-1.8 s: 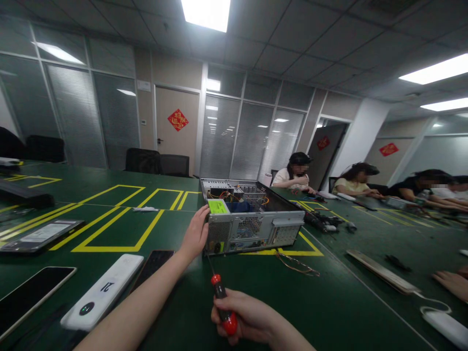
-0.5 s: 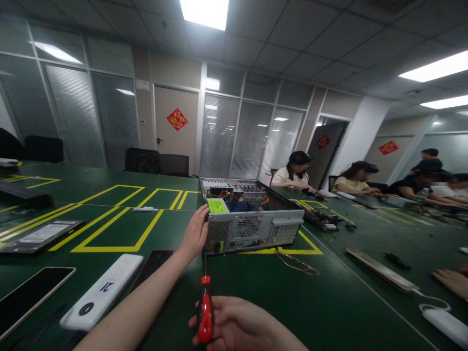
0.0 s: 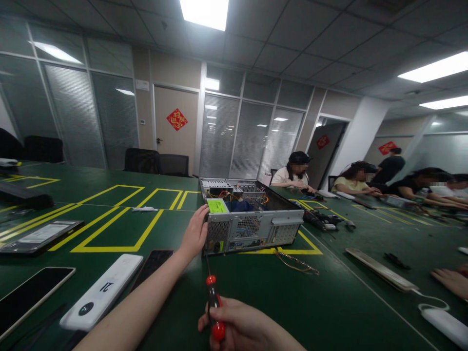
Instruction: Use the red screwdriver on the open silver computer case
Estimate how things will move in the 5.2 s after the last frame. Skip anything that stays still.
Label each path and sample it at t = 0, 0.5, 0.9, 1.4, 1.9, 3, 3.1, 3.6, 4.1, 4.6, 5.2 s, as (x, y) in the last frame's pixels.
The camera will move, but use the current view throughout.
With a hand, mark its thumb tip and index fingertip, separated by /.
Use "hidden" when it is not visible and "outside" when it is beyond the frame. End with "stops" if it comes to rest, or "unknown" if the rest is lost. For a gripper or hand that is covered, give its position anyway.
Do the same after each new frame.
red and black screwdriver: (213, 292) (211, 290) (212, 291) (212, 292) (227, 271) (233, 265) (233, 265) (249, 261) (249, 266) stops
right hand: (212, 309)/(206, 306) (210, 306)/(206, 307) (210, 304)/(208, 311) (210, 306)/(207, 312) (222, 291)/(220, 288) (227, 282)/(225, 281) (228, 280)/(226, 280) (255, 261)/(245, 272) (251, 265)/(246, 274) (257, 260)/(255, 272) (254, 261)/(254, 272)

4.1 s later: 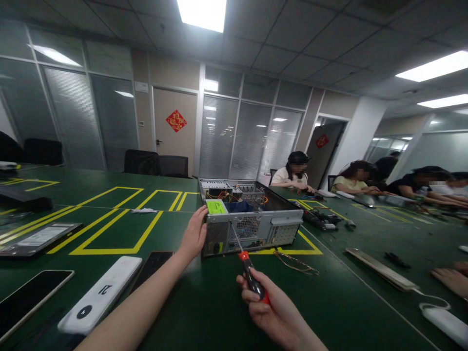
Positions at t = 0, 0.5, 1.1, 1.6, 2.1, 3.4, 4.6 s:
red and black screwdriver: (248, 266) (252, 264) (251, 264) (251, 264) (250, 263) (250, 263) (227, 299)
right hand: (250, 265)/(245, 274) (256, 260)/(254, 272) (253, 261)/(253, 272) (254, 261)/(253, 271) (254, 260)/(249, 268) (254, 260)/(246, 265) (229, 289)/(222, 304)

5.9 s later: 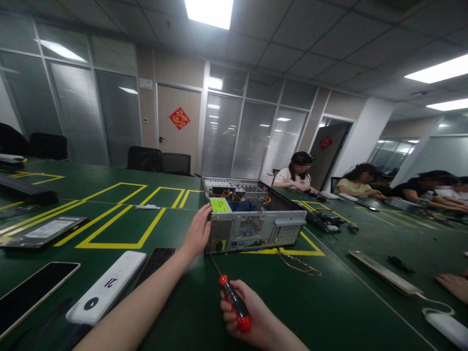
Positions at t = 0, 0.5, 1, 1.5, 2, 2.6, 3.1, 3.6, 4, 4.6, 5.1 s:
right hand: (229, 281)/(223, 295) (227, 278)/(222, 296) (227, 279)/(214, 294) (226, 282)/(213, 295) (226, 285)/(217, 297) (226, 288)/(218, 301) (223, 290)/(220, 306) (227, 286)/(220, 298) (224, 290)/(213, 300) (227, 284)/(219, 298) (223, 292)/(214, 309)

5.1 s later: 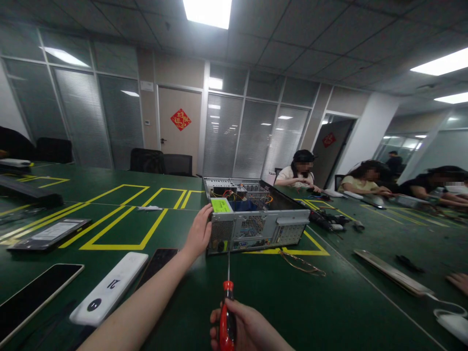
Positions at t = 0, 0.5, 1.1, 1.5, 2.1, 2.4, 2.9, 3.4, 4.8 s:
red and black screwdriver: (228, 295) (231, 291) (234, 291) (226, 287) (235, 286) (235, 287) (226, 287) (234, 290) (248, 279)
right hand: (225, 293)/(215, 311) (232, 287)/(224, 294) (232, 286)/(226, 291) (231, 309)/(224, 286) (227, 293)/(229, 294) (227, 293)/(230, 297) (223, 305)/(221, 295) (226, 317)/(227, 304) (252, 298)/(249, 270)

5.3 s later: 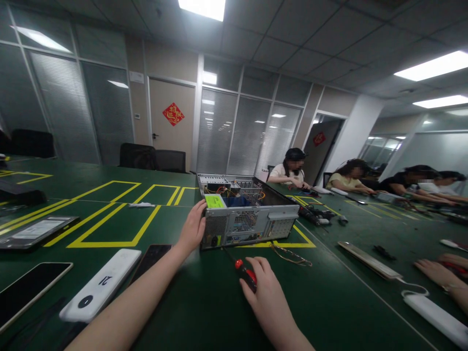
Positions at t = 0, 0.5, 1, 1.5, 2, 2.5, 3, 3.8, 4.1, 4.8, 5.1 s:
red and black screwdriver: (242, 269) (241, 271) (240, 271) (242, 267) (241, 269) (241, 269) (242, 269) (239, 254) (237, 248) (232, 244) (228, 240)
right hand: (244, 280)/(244, 258) (245, 281)/(242, 257) (246, 282)/(243, 254) (247, 277)/(248, 253) (245, 279)/(246, 254) (243, 281)/(245, 256) (248, 280)/(243, 263) (247, 271)/(240, 255) (244, 264)/(237, 249) (236, 254)/(234, 234) (233, 256)/(228, 235)

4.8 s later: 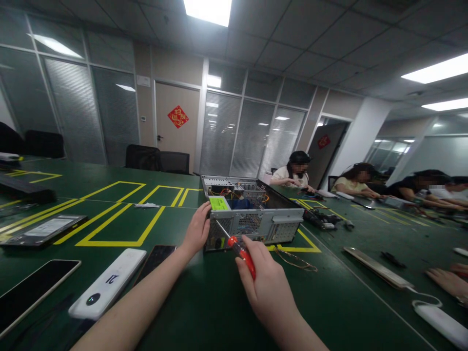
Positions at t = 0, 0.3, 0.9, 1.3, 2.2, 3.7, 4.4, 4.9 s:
red and black screwdriver: (237, 247) (233, 243) (235, 247) (235, 247) (234, 249) (235, 249) (249, 274) (248, 273)
right hand: (241, 257)/(239, 237) (238, 259)/(233, 237) (238, 262)/(240, 238) (241, 261)/(242, 236) (236, 267)/(234, 249) (242, 265)/(235, 250) (261, 289)/(252, 276) (257, 287)/(250, 275)

